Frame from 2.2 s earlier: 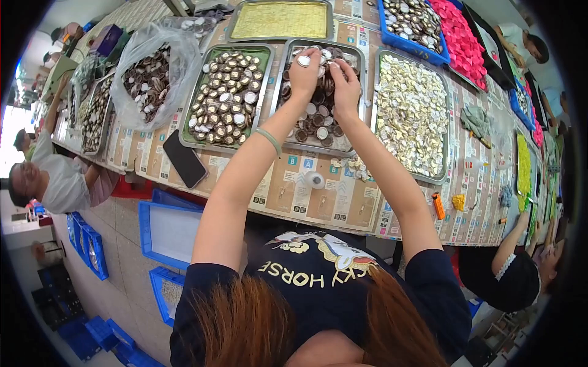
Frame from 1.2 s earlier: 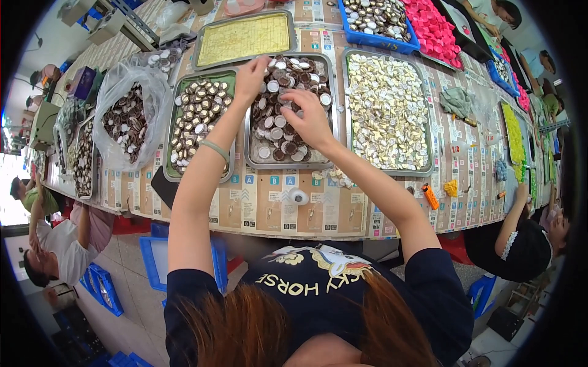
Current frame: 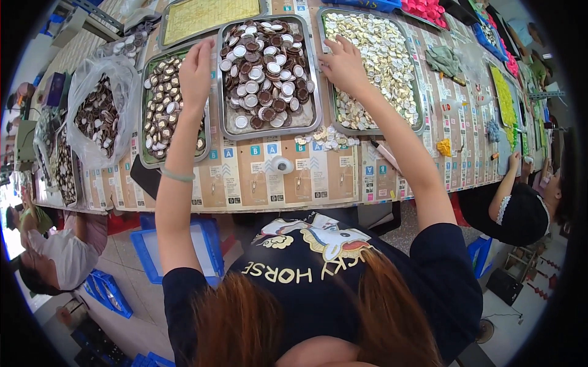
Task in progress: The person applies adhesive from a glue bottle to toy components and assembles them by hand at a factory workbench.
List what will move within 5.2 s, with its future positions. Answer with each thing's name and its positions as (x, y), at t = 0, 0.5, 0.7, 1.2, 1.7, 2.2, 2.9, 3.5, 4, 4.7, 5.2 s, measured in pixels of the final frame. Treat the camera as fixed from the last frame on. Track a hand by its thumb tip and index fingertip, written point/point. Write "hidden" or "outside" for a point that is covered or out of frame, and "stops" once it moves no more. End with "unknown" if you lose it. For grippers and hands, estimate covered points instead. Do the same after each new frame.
translucent plastic glue bottle: (281, 165) (281, 165) (281, 165) (281, 165) (281, 165) (281, 165) (289, 168) (306, 163) (314, 169) (304, 174) (317, 188)
brown fluted toy chocolate base: hidden hidden hidden hidden hidden hidden hidden (270, 157) (270, 164) (266, 185) (269, 184)
left hand: (205, 46)/(211, 41) (89, 128)/(88, 115) unknown
right hand: (322, 62)/(322, 56) (290, 83)/(287, 64) (281, 79)/(283, 70) (341, 79)/(341, 61) (305, 178)/(308, 166) (265, 180)/(276, 156) (272, 182)/(278, 165) (293, 174)/(294, 158) (303, 179)/(305, 162) (297, 187)/(296, 169) (310, 200)/(323, 180)

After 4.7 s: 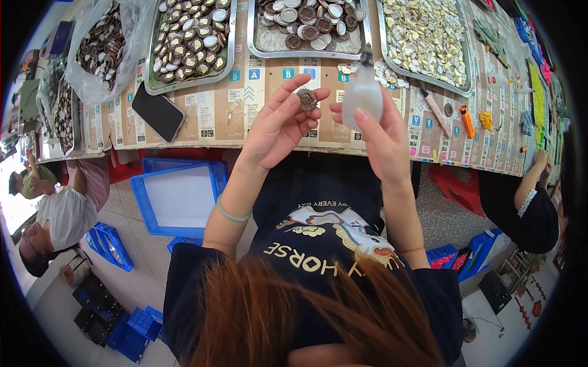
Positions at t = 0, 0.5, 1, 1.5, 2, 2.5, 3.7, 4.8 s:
translucent plastic glue bottle: (362, 96) (383, 118) (384, 120) (386, 119) (389, 101) (317, 78) (285, 107) (285, 107)
brown fluted toy chocolate base: (307, 100) (310, 101) (322, 108) (323, 105) (299, 92) (291, 76) (264, 154) (230, 196)
left hand: (292, 97)/(309, 80) (289, 93)/(313, 84) (299, 94)/(327, 96) (302, 90)/(330, 95) (283, 87)/(297, 80) (274, 86)/(277, 63) (253, 151)/(263, 127) (224, 184)/(234, 160)
right hand: (359, 108)/(355, 84) (379, 133)/(399, 106) (381, 132)/(399, 109) (380, 131)/(399, 110) (385, 115)/(399, 97) (311, 89)/(321, 68) (356, 94)/(361, 77) (342, 121)/(340, 113)

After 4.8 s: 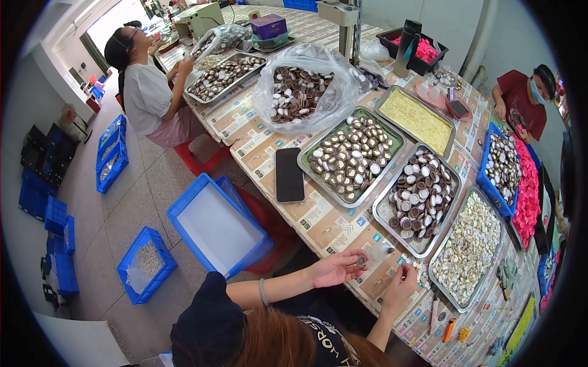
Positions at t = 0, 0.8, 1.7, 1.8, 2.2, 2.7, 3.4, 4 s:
translucent plastic glue bottle: (383, 250) (383, 250) (383, 250) (383, 250) (383, 250) (383, 250) (380, 278) (377, 281)
left hand: (354, 256)/(364, 252) (366, 262)/(374, 261) (358, 259)/(370, 262) (357, 260)/(369, 262) (360, 259)/(370, 259) (357, 255)/(365, 250) (352, 251)/(363, 251) (352, 251)/(362, 253)
right hand: (402, 269)/(403, 266) (401, 282)/(404, 278) (391, 276)/(392, 273) (390, 275)/(391, 272) (390, 275)/(394, 270) (375, 255)/(390, 245) (373, 278)/(388, 273) (371, 278)/(385, 274)

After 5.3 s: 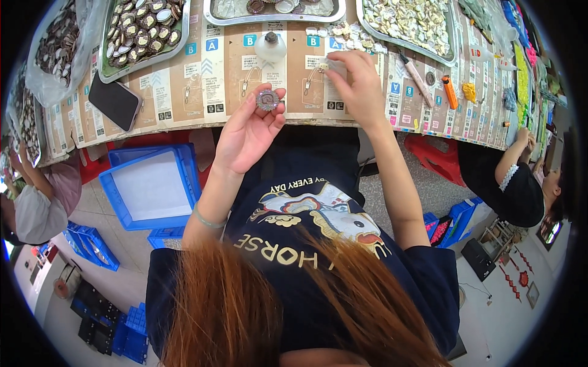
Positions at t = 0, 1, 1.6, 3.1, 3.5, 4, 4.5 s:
translucent plastic glue bottle: (271, 48) (271, 48) (271, 48) (271, 48) (310, 44) (322, 48) (355, 83)
brown fluted toy chocolate base: (267, 100) (267, 109) (281, 112) hidden hidden hidden hidden
brown fluted toy chocolate base: hidden hidden hidden hidden outside (297, 31) (269, 61)
small gold toy insert: (324, 67) (265, 104) (279, 110) hidden hidden hidden hidden
left hand: (247, 96)/(266, 84) (251, 101)/(271, 91) (274, 113)/(280, 100) (159, 1)/outside outside (292, 30)/(302, 20) (236, 60)/(268, 41)
right hand: (332, 71)/(334, 60) (281, 116)/(272, 108) (284, 126)/(287, 87) (281, 61)/(294, 26) (310, 22)/(314, 4) (331, 37)/(325, 12) (353, 91)/(374, 58)

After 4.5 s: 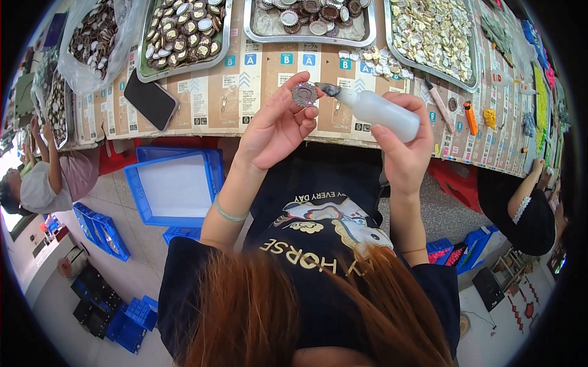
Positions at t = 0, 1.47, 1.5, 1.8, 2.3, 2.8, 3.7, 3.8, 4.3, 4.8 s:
translucent plastic glue bottle: (379, 112) (374, 122) (374, 122) (388, 107) (326, 74) (364, 106) (365, 112) (374, 98) (314, 73) (314, 73)
brown fluted toy chocolate base: (304, 95) (309, 105) (309, 105) (297, 101) (283, 103) (291, 99) (286, 104) (283, 100) (261, 99) (321, 109)
left hand: (276, 92)/(304, 76) (289, 102)/(311, 89) (289, 102)/(311, 89) (282, 101)/(296, 87) (270, 99)/(282, 93) (273, 96)/(290, 89) (272, 105)/(283, 90) (269, 104)/(277, 87) (244, 116)/(242, 84) (304, 106)/(319, 94)
right hand: (372, 130)/(393, 100) (361, 138)/(388, 113) (362, 137)/(388, 112) (387, 123)/(402, 100) (328, 84)/(336, 64) (361, 119)/(378, 96) (355, 124)/(379, 101) (364, 109)/(385, 90) (335, 87)/(349, 69) (381, 89)/(380, 83)

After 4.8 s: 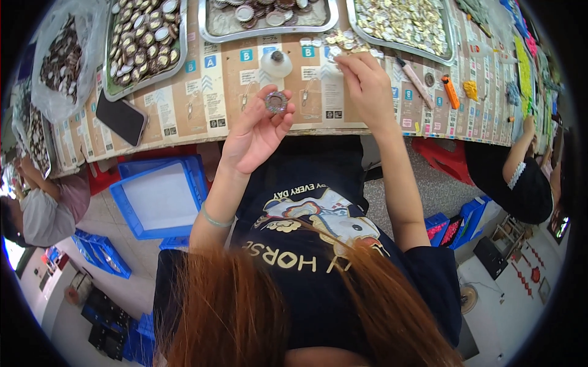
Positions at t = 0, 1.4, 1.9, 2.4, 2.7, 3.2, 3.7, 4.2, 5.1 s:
translucent plastic glue bottle: (277, 63) (277, 63) (277, 63) (277, 63) (277, 63) (277, 63) (298, 68) (295, 104) (330, 98)
brown fluted toy chocolate base: (276, 102) (273, 114) (273, 113) (281, 120) (278, 117) hidden hidden hidden hidden
brown fluted toy chocolate base: hidden hidden hidden hidden hidden hidden outside (245, 78) (226, 98)
small gold toy insert: (336, 53) (272, 110) (273, 111) (279, 118) (277, 117) hidden hidden hidden hidden
left hand: (256, 102)/(272, 86) (258, 113)/(273, 101) (254, 113)/(269, 100) (273, 119)/(278, 105) (271, 118)/(278, 105) (121, 33)/(112, 28) outside (230, 78)/(247, 55) (199, 99)/(227, 80)
right hand: (343, 70)/(341, 65) (284, 120)/(282, 113) (281, 133)/(276, 114) (285, 134)/(292, 88) (283, 131)/(290, 84) (292, 88)/(303, 49) (281, 71)/(287, 48) (271, 121)/(264, 85) (283, 136)/(319, 90)

